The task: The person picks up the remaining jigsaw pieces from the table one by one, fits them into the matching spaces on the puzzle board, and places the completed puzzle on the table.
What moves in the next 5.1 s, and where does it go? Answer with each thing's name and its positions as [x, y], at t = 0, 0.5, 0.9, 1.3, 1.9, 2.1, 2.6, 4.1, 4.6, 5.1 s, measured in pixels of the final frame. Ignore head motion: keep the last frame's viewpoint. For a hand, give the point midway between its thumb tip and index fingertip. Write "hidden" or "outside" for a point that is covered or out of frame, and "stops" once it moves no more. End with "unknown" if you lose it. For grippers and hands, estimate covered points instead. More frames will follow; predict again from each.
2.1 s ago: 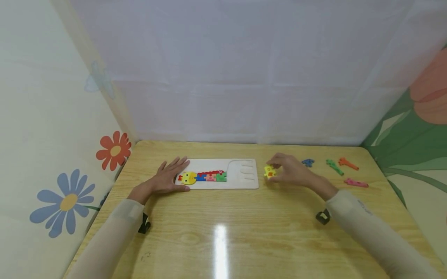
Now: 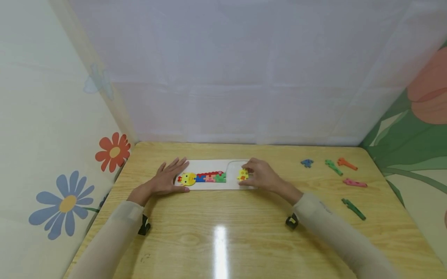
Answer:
yellow jigsaw piece with red spots: [244, 174] [239, 174] [236, 175] [233, 175] stops
right hand: [233, 177] [229, 176] [226, 176] [224, 176] [221, 176] [220, 177] [220, 177] [220, 178] [220, 176] [223, 175]

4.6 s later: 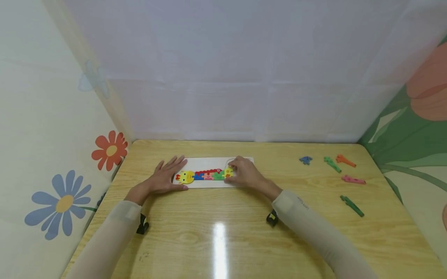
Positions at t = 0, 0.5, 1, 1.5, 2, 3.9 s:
right hand: [219, 174] [221, 173] [226, 171] [232, 170] [239, 168] [262, 166]

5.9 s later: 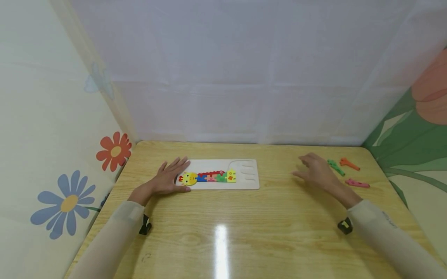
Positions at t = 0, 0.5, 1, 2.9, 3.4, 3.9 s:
right hand: [289, 166] [296, 164] [298, 163] stops

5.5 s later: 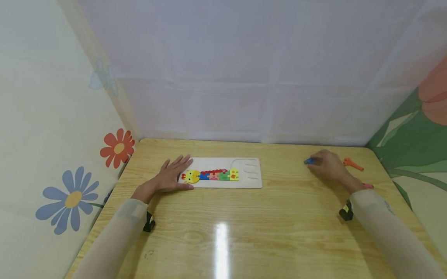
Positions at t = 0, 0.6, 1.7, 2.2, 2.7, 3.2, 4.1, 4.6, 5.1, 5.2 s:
small blue jigsaw piece: [310, 161] [309, 160] [300, 159] [295, 159] [291, 158] [288, 156] [281, 156] [277, 156] [274, 156] [272, 156]
right hand: [302, 162] [301, 161] [292, 160] [288, 160] [284, 159] [281, 158] [274, 157] [270, 157] [266, 156] [265, 156]

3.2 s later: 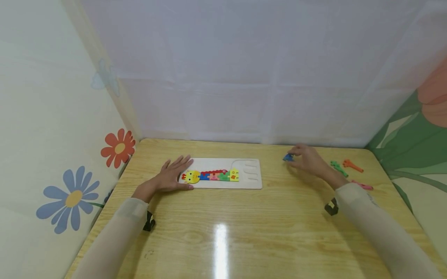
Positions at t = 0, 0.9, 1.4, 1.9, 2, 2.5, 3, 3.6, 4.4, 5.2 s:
small blue jigsaw piece: [288, 157] [281, 157] [277, 157] [274, 157] [272, 156] [268, 157] [264, 158] [258, 160] [252, 161] [247, 161]
right hand: [281, 159] [274, 158] [270, 158] [266, 157] [266, 157] [261, 158] [257, 159] [251, 162] [244, 161] [239, 162]

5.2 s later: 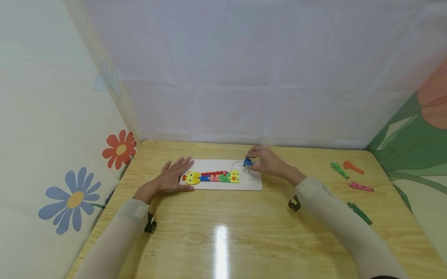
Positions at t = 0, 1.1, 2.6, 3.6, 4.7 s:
small blue jigsaw piece: [248, 162] [241, 164] [236, 165] stops
right hand: [240, 163] [232, 165] [227, 166] stops

